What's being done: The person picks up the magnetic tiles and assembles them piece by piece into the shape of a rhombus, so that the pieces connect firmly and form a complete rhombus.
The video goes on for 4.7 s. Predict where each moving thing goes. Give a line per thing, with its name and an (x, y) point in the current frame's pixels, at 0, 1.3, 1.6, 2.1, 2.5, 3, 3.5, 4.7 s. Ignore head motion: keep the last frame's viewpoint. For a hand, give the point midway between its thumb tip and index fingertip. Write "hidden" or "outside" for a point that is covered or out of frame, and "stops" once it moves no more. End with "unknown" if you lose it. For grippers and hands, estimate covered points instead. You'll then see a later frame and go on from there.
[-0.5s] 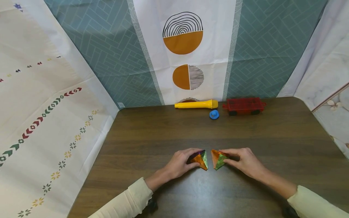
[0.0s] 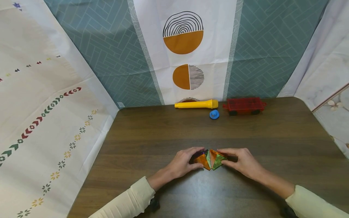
right hand: (218, 158) (215, 157) (214, 157) (211, 156) (210, 157) stops

